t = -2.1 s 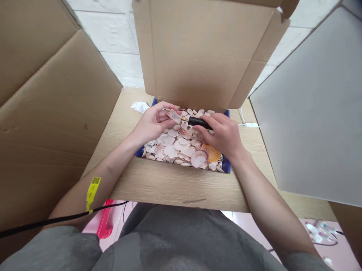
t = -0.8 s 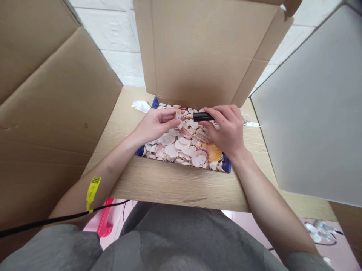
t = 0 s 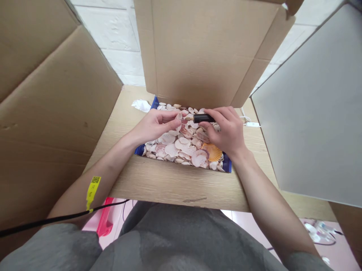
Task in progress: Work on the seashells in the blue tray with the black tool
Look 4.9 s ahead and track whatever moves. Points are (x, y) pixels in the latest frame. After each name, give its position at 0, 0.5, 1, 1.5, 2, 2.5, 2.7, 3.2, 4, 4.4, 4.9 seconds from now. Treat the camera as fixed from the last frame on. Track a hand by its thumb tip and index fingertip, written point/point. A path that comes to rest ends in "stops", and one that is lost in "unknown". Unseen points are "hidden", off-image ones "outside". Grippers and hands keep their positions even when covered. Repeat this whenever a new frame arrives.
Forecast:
left hand: (183, 123)/(188, 122) (184, 123)/(189, 121) (184, 127)/(190, 125) (184, 123)/(189, 118) (184, 126)/(190, 123) (183, 125)/(189, 115) (183, 122)/(188, 114) (184, 128)/(191, 120) (184, 125)/(188, 113) (183, 128)/(188, 124) (183, 126)/(189, 122)

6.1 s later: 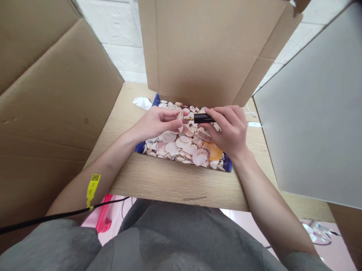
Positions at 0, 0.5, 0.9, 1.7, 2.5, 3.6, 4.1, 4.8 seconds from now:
black mini rotary tool: (208, 118) (206, 121) (205, 123) (203, 125) (207, 120) (210, 115) (210, 120) (208, 118)
left hand: (185, 124)/(190, 114) (185, 125)/(188, 112) (186, 128)/(189, 115) (187, 130)/(190, 115) (184, 119)/(186, 106) (187, 124)/(190, 111) (185, 126)/(190, 116) (185, 125)/(188, 124)
right hand: (202, 124)/(204, 111) (198, 127)/(202, 116) (197, 129)/(201, 118) (196, 131)/(198, 121) (199, 124)/(202, 115) (204, 121)/(205, 110) (202, 123)/(204, 115) (201, 124)/(203, 112)

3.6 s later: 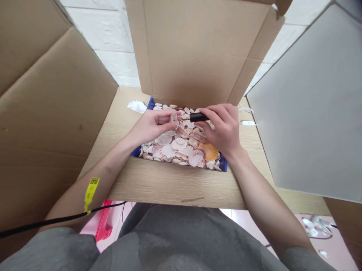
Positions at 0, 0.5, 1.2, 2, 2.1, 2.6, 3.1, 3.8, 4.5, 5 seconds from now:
black mini rotary tool: (204, 117) (204, 121) (202, 119) (202, 120) (202, 120) (201, 120) (201, 124) (202, 120) stops
left hand: (181, 126)/(184, 114) (179, 128)/(184, 118) (179, 128)/(182, 127) (179, 124)/(183, 118) (179, 122)/(182, 118) (180, 127)/(182, 127) (179, 122)/(181, 112) (181, 126)/(182, 127) stops
right hand: (198, 122)/(199, 112) (196, 125)/(198, 116) (195, 126)/(197, 114) (194, 127)/(195, 112) (196, 126)/(194, 111) (200, 123)/(193, 115) (194, 127)/(194, 119) (199, 123)/(195, 114) (194, 128)/(194, 117) (196, 126)/(195, 115)

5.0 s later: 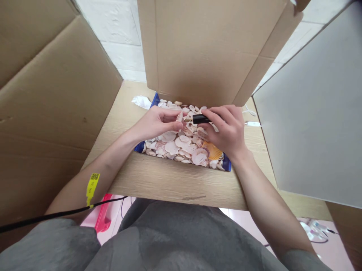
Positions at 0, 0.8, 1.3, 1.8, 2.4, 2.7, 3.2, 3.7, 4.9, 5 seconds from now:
small pale pink seashell: (180, 119) (180, 120) (181, 121) (181, 118) (178, 113) (178, 113) (176, 112) (176, 113) (181, 117) (181, 117)
left hand: (185, 127)/(189, 123) (185, 129)/(191, 115) (187, 130)/(193, 122) (187, 128)/(191, 112) (184, 121)/(186, 110) (184, 121)/(186, 111) (183, 119)/(185, 111) (183, 119)/(186, 111) (186, 122)/(190, 112) (186, 123)/(191, 115)

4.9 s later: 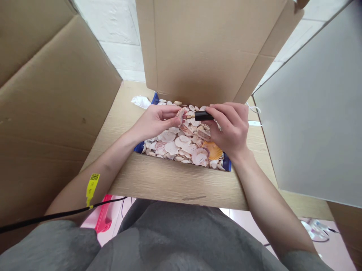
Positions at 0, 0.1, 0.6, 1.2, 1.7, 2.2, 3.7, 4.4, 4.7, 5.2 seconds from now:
black mini rotary tool: (209, 115) (209, 115) (207, 119) (207, 117) (205, 120) (206, 119) (206, 117) (205, 119) stops
left hand: (186, 122)/(190, 112) (186, 123)/(190, 115) (185, 121)/(188, 118) (186, 123)/(189, 122) (185, 122)/(188, 119) (186, 125)/(189, 125) (184, 123)/(188, 114) (186, 124)/(190, 121) (185, 123)/(187, 119) (187, 125)/(189, 124)
right hand: (207, 120)/(204, 109) (206, 120)/(204, 110) (201, 124)/(202, 115) (204, 121)/(202, 110) (198, 126)/(199, 116) (204, 123)/(200, 112) (200, 123)/(201, 112) (199, 125)/(200, 114) (198, 127)/(198, 116) (197, 128)/(197, 116)

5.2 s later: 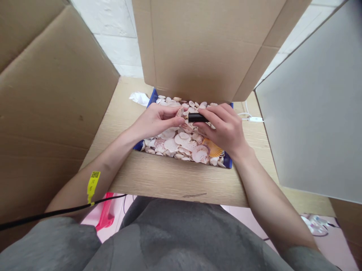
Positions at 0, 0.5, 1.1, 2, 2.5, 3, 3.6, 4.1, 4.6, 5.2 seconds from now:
small pale pink seashell: (180, 114) (181, 116) (180, 115) (174, 106) (175, 106) (178, 113) (179, 113) (179, 115) (179, 114) (179, 117)
black mini rotary tool: (203, 117) (202, 120) (200, 121) (206, 115) (207, 114) (209, 111) (209, 111) (208, 113) stops
left hand: (186, 122)/(188, 120) (187, 125)/(190, 117) (186, 123)/(189, 110) (181, 114)/(184, 102) (181, 113)/(183, 101) (184, 120)/(188, 115) (184, 120)/(187, 118) (185, 124)/(190, 121) (185, 122)/(188, 120) (185, 125)/(191, 121)
right hand: (197, 125)/(197, 112) (195, 127)/(196, 116) (196, 126)/(194, 115) (200, 120)/(201, 110) (201, 120)/(202, 109) (208, 115)/(203, 105) (208, 115)/(203, 106) (207, 117)/(202, 107) (202, 120)/(202, 111) (210, 117)/(201, 108)

